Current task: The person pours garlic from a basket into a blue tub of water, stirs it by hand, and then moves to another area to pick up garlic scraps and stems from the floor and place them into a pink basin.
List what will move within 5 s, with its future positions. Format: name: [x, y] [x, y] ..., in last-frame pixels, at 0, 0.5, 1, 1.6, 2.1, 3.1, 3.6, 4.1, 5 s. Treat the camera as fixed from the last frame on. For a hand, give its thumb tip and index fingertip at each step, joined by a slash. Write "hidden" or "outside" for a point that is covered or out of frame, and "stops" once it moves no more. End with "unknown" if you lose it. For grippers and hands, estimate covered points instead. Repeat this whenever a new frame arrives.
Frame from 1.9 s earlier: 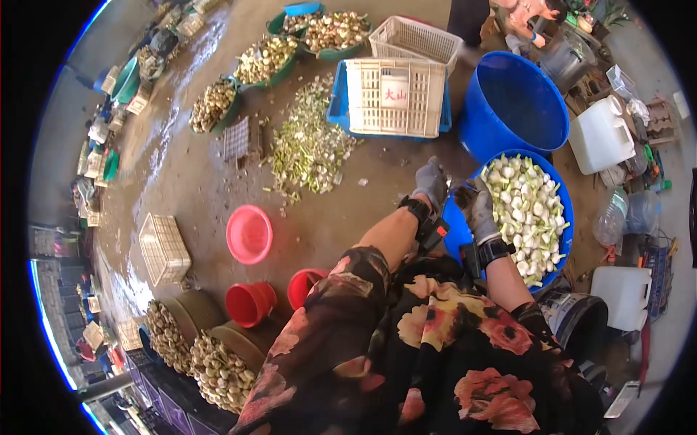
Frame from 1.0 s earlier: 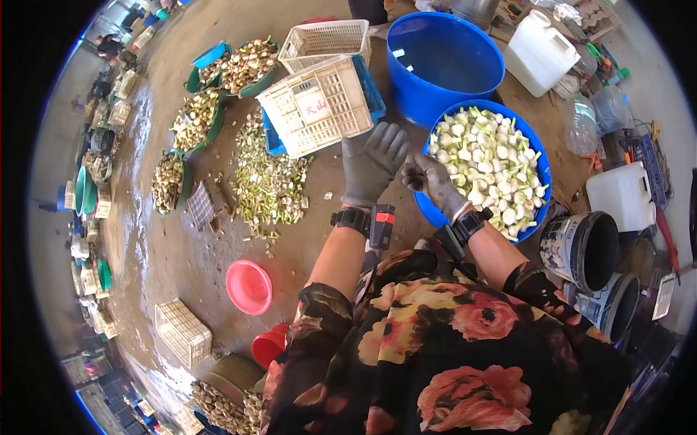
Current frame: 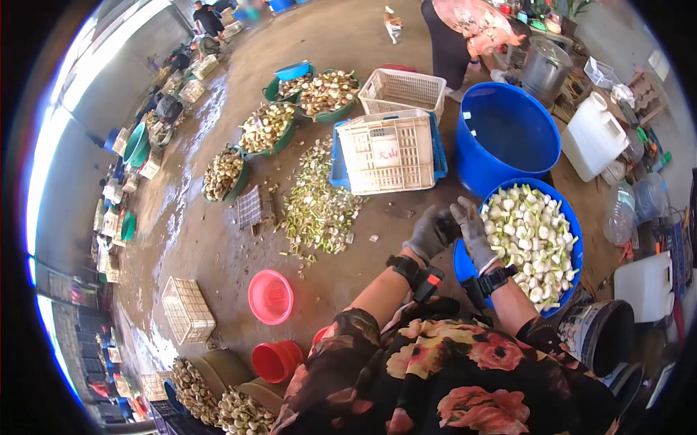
grey work glove: [431, 232] [444, 243] [493, 257] [537, 314] [548, 355] [582, 406] outside outside outside
left hand: [435, 205]/[449, 208] [460, 223]/[474, 229] [522, 255]/[531, 260] [516, 271]/[517, 282] [578, 284]/[571, 306] [627, 402]/[611, 416] [580, 421]/[571, 420] outside outside
right hand: [450, 209]/[460, 197] [460, 221]/[459, 226] [517, 243]/[516, 246] [565, 325]/[569, 319] [562, 361]/[570, 358] [597, 400]/[595, 397] outside unknown

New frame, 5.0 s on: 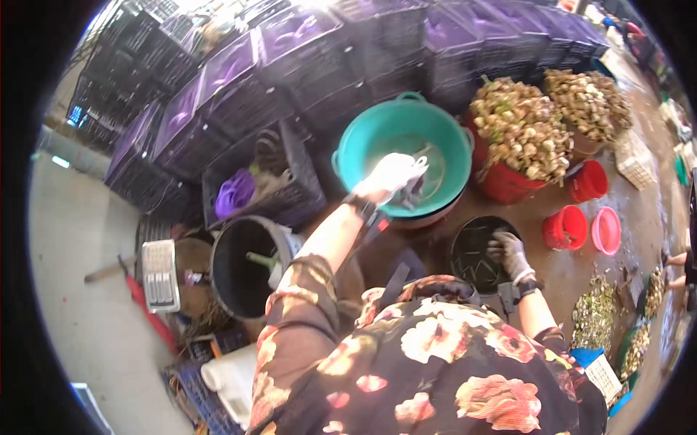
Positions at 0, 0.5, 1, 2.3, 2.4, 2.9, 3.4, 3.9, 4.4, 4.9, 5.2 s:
grey work glove: [412, 187] [349, 148] [297, 102] [202, 151] [184, 168] [202, 209] [197, 220] [224, 108] [215, 45] [233, 76] hidden
left hand: [426, 171]/[417, 180] [347, 128]/[343, 136] [283, 91]/[285, 92] [184, 148]/[182, 156] [170, 158]/[170, 170] [205, 215]/[206, 218] [188, 224]/[190, 225] [210, 103]/[210, 106] [204, 27]/[199, 30] [238, 95]/[233, 94] [255, 67]/[255, 70]
right hand: [499, 234]/[496, 235] [507, 299]/[503, 297] [481, 279]/[480, 279] [468, 237]/[467, 239] [467, 231]/[465, 234] [466, 227]/[466, 227] [468, 222]/[466, 222] [463, 236]/[463, 234] [467, 264]/[468, 263] [464, 226]/[466, 227] [503, 171]/[501, 169]

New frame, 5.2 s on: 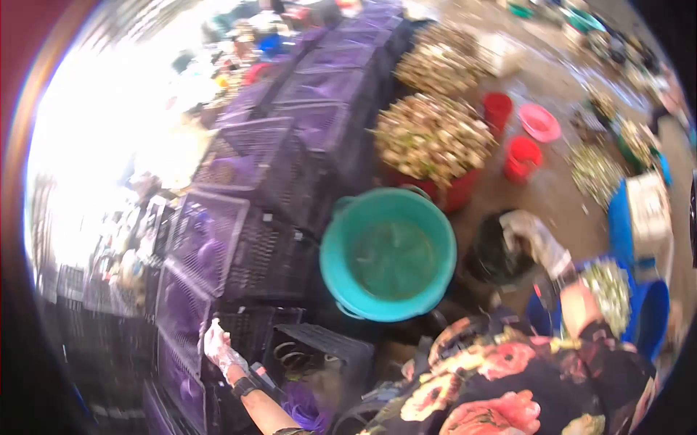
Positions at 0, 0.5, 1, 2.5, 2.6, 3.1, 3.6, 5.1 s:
pink plastic basin: [539, 122] [539, 122] [539, 122] [539, 122] [539, 122] [539, 122] [539, 122] [554, 139]
left hand: [217, 323]/[218, 325] [398, 227]/[382, 210] [619, 185]/[616, 179] [591, 109]/[588, 112] [588, 110]/[585, 113] [564, 104]/[562, 105] [561, 101]/[560, 103] [555, 128]/[552, 131]

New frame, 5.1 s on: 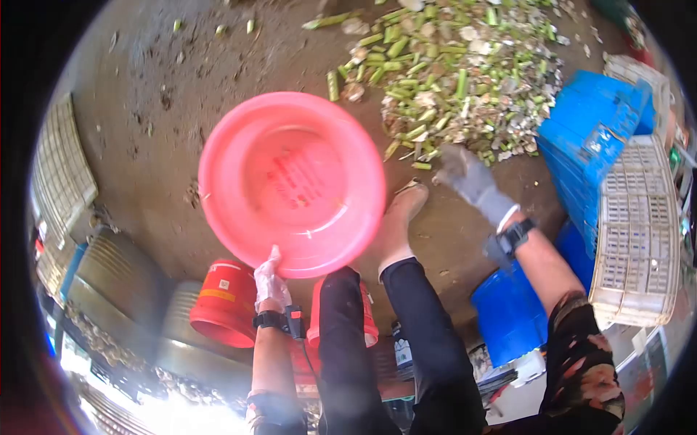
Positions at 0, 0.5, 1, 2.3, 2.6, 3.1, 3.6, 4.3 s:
pink plastic basin: [292, 183] [464, 208] [482, 218] stops
left hand: [277, 247]/[284, 248] [475, 183]/[444, 150] unknown
right hand: [441, 175]/[444, 151] [494, 281]/[487, 273] unknown

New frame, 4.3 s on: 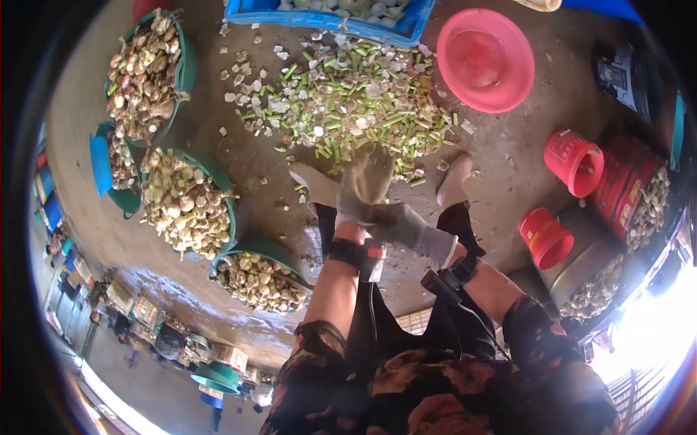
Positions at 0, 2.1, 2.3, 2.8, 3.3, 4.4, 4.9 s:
folding stool with plaid seat: hidden [355, 221] [354, 204] stops
bunch of garlic scraps and stems: [354, 100] [354, 100] [354, 100] [351, 106] [346, 98] [386, 105] [386, 105]
left hand: [377, 196]/[374, 148] [338, 118]/[335, 107] [261, 132]/[258, 129] [278, 119]/[273, 113] [265, 91]/[258, 90] [249, 36]/[241, 30] outside
right hand: [365, 231]/[363, 224] [324, 173]/[305, 170] [360, 147]/[352, 139] [398, 110]/[395, 93] [394, 129]/[393, 112] [420, 119]/[420, 116] [418, 116]/[420, 115]

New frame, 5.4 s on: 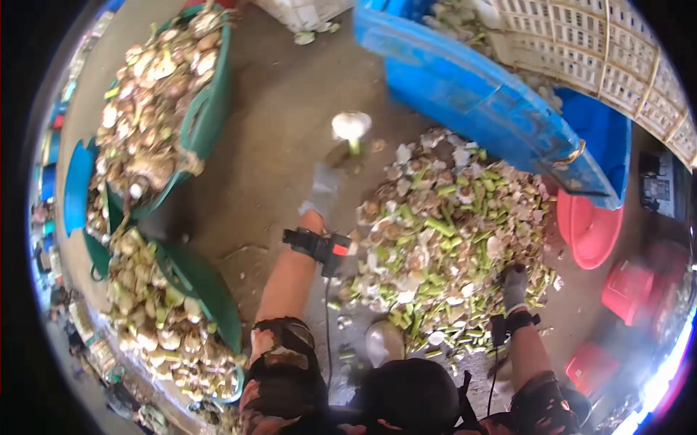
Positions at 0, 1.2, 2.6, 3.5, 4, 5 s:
white garlic bulb with green stem: [351, 127] [380, 289] [380, 289] [380, 289] hidden hidden
bunch of garlic scraps and stems: [452, 245] [496, 278] [526, 288] [514, 267] [611, 237] [611, 237]
left hand: [354, 157]/[355, 147] [401, 194]/[395, 179] [549, 212]/[541, 197] [495, 259]/[498, 253] [599, 185]/[589, 170] [527, 211]/[534, 188]
right hand: [510, 269]/[509, 266] [553, 302]/[555, 297] [590, 265]/[591, 251] [533, 259]/[531, 244] [615, 275]/[617, 268] [536, 241]/[542, 229]

